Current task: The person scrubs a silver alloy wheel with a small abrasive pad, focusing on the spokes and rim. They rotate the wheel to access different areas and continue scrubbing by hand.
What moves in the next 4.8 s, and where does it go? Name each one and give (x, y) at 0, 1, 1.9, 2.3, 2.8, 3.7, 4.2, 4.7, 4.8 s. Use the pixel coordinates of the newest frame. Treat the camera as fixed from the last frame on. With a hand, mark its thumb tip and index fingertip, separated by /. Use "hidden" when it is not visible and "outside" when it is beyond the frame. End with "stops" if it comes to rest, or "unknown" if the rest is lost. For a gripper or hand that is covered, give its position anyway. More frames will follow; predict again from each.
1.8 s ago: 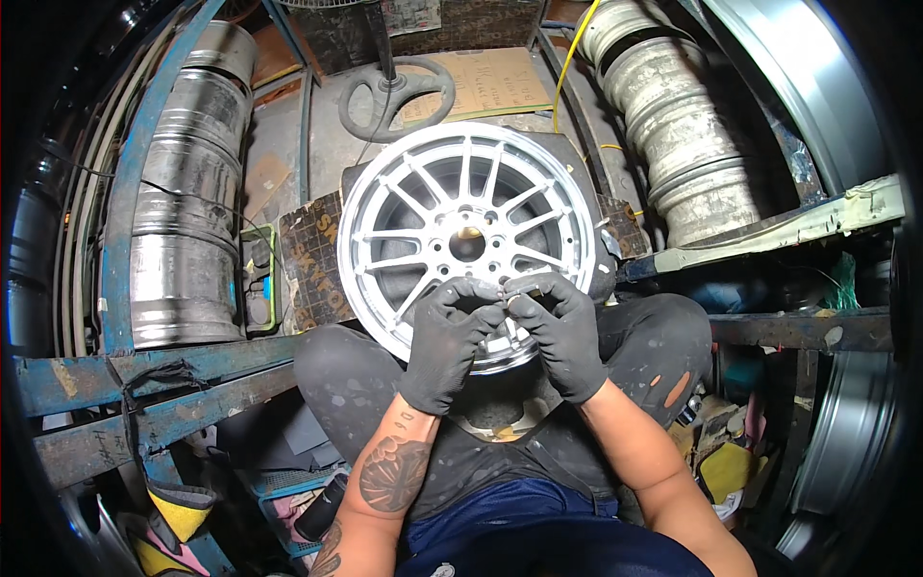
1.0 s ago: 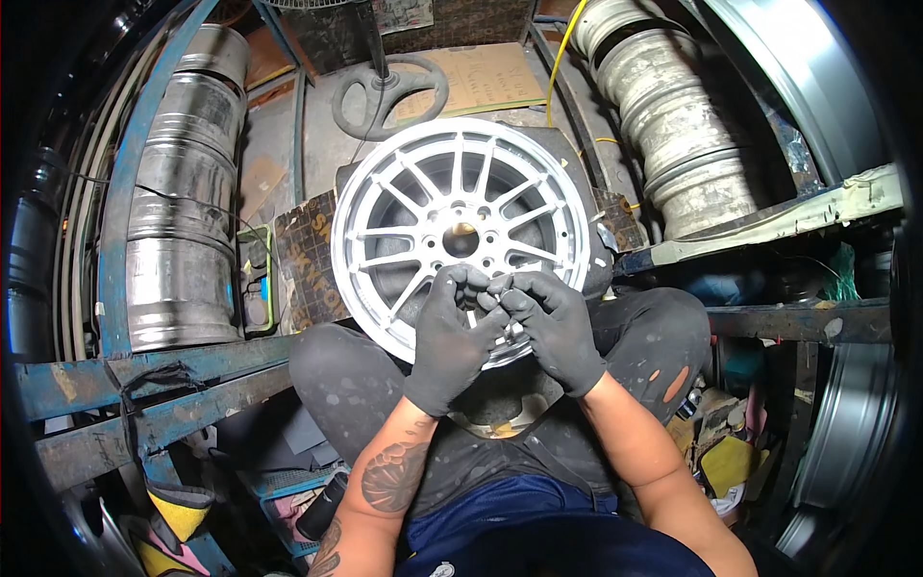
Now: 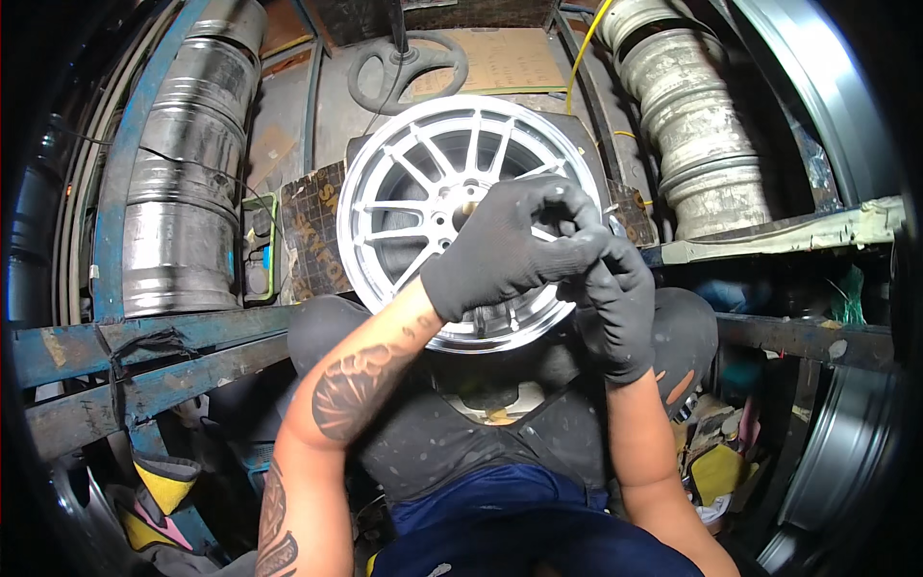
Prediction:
silver alloy wheel: (469, 219) (472, 235) (472, 267) (480, 268) (466, 267) (476, 266) (473, 267) (469, 267) (476, 267)
small abrasive pad: (600, 248) (517, 270) (507, 378) (508, 379) (499, 379) (493, 379) (508, 369) (497, 374) (513, 371)
left hand: (582, 244)/(573, 236) (395, 153)/(375, 151) (373, 195)/(365, 185) (395, 195)/(375, 187) (402, 177)/(377, 177) (405, 169)/(389, 161) (413, 173)/(400, 153) stops
right hand: (577, 258)/(569, 245) (524, 273)/(516, 265) (518, 413)/(509, 401) (508, 430)/(502, 424) (504, 426)/(497, 420) (495, 422)/(493, 417) (522, 378)/(514, 368) (515, 386)/(506, 373) (520, 385)/(512, 373)

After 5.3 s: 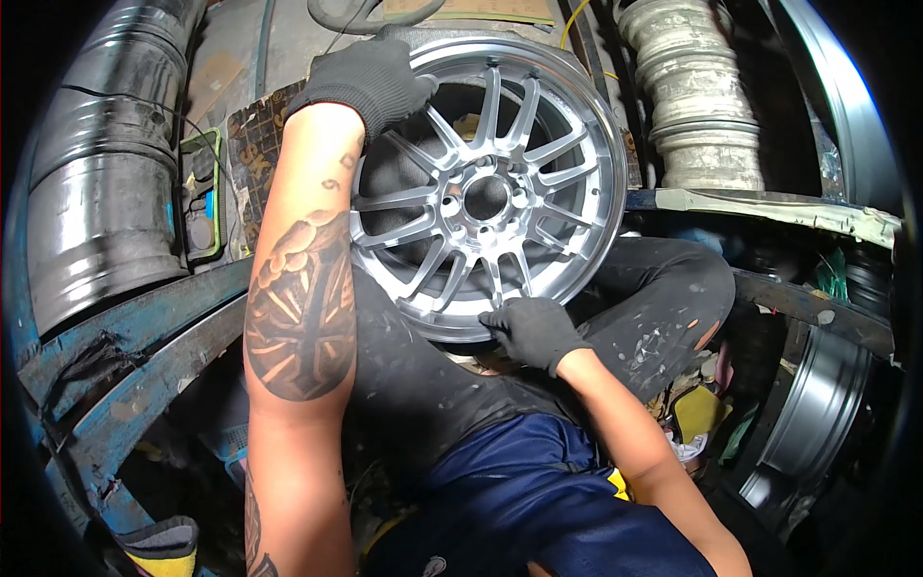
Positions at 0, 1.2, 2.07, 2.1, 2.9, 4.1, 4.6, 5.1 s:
small abrasive pad: (485, 320) (501, 316) (492, 317) (505, 314) (510, 311) (502, 318) (490, 320) (485, 325)
left hand: (413, 78)/(393, 51) (416, 78)/(392, 50) (427, 78)/(402, 51) (427, 79)/(402, 52) (426, 81)/(404, 57) (431, 83)/(409, 56) stops
right hand: (499, 331)/(486, 320) (509, 326)/(497, 317) (505, 334)/(493, 319) (518, 330)/(506, 315) (519, 327)/(504, 312) (506, 330)/(493, 321) (499, 333)/(488, 316) (498, 337)/(487, 327)

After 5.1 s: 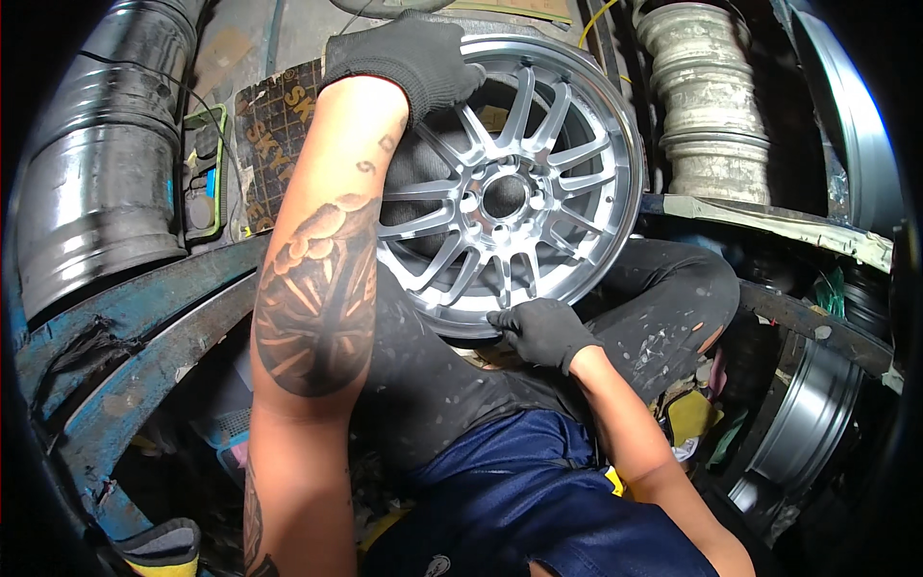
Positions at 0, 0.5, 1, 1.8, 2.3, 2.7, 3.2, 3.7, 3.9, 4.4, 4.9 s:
small abrasive pad: (493, 320) (486, 321) (510, 317) (510, 315) (498, 316) (478, 320) (567, 251) (614, 250) (620, 246) (625, 243) (634, 241)
left hand: (471, 74)/(446, 41) (459, 70)/(446, 48) (471, 69)/(450, 35) (465, 58)/(433, 24) (464, 59)/(435, 31) (481, 63)/(456, 33) (561, 251)/(560, 235) (602, 260)/(588, 244) (597, 262)/(588, 246) (604, 266)/(595, 256) (622, 275)/(626, 247)
right hand: (506, 332)/(495, 322) (494, 330)/(492, 323) (511, 328)/(502, 320) (525, 323)/(516, 314) (502, 329)/(495, 321) (489, 331)/(482, 324) (570, 269)/(571, 249) (629, 258)/(621, 243) (622, 253)/(616, 243) (631, 247)/(630, 241) (635, 247)/(635, 246)

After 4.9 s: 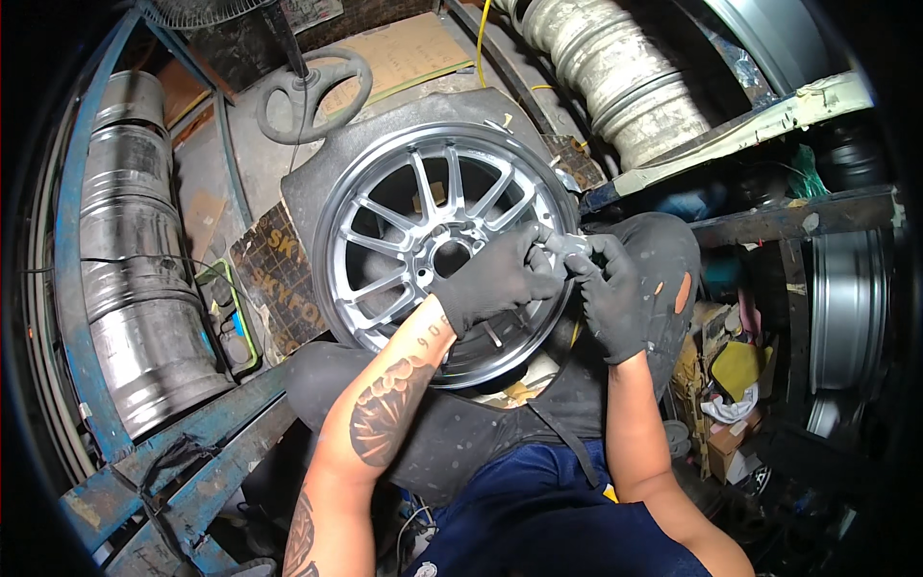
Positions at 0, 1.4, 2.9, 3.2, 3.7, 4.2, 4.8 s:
small abrasive pad: (567, 250) (568, 271) (562, 271) (554, 270) (540, 270) (548, 262) (555, 258)
left hand: (565, 285)/(563, 258) (556, 259)/(560, 230) (561, 253)/(561, 243) (552, 254)/(547, 241) (540, 256)/(538, 245) (538, 251)/(536, 240) (546, 252)/(541, 234)
right hand: (570, 255)/(574, 253) (582, 271)/(583, 223) (583, 259)/(577, 245) (572, 257)/(563, 251) (550, 256)/(544, 244) (562, 243)/(543, 248) (568, 249)/(551, 244)

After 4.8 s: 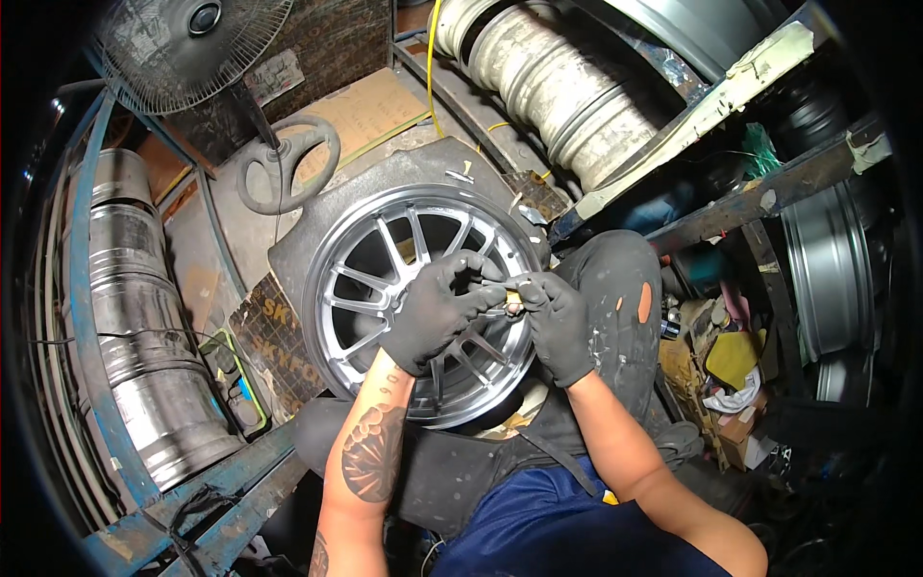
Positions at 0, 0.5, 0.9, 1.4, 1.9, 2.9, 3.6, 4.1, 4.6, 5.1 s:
small abrasive pad: (512, 296) (495, 278) (510, 293) (513, 292) (536, 317) (511, 376) (500, 384) (498, 387) (492, 384) (480, 381)
left hand: (501, 293)/(495, 277) (499, 281)/(488, 252) (507, 279)/(503, 262) (511, 275)/(507, 261) (518, 289)/(513, 244) (326, 240)/(330, 239) (331, 235)/(322, 237) (327, 236)/(309, 247) (304, 261)/(294, 276) (319, 227)/(309, 230)
right hand: (522, 286)/(509, 283) (506, 293)/(499, 277) (522, 278)/(504, 281) (523, 279)/(517, 272) (536, 297)/(513, 289) (535, 378)/(516, 373) (516, 387)/(503, 384) (512, 387)/(500, 387) (509, 384)/(495, 385) (490, 384)/(482, 380)

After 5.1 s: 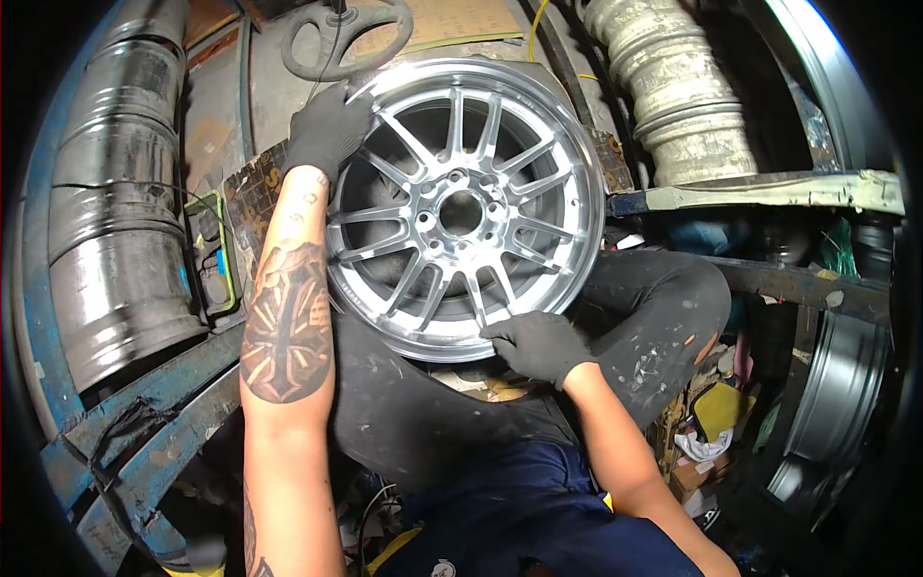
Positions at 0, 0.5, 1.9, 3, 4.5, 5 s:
left hand: (370, 98)/(355, 101) (387, 104)/(361, 99) (393, 123)/(367, 106) stops
right hand: (499, 343)/(489, 334) (494, 347)/(482, 340) (496, 350)/(491, 340) (504, 357)/(494, 349) (499, 349)/(502, 341) (507, 347)/(510, 337)

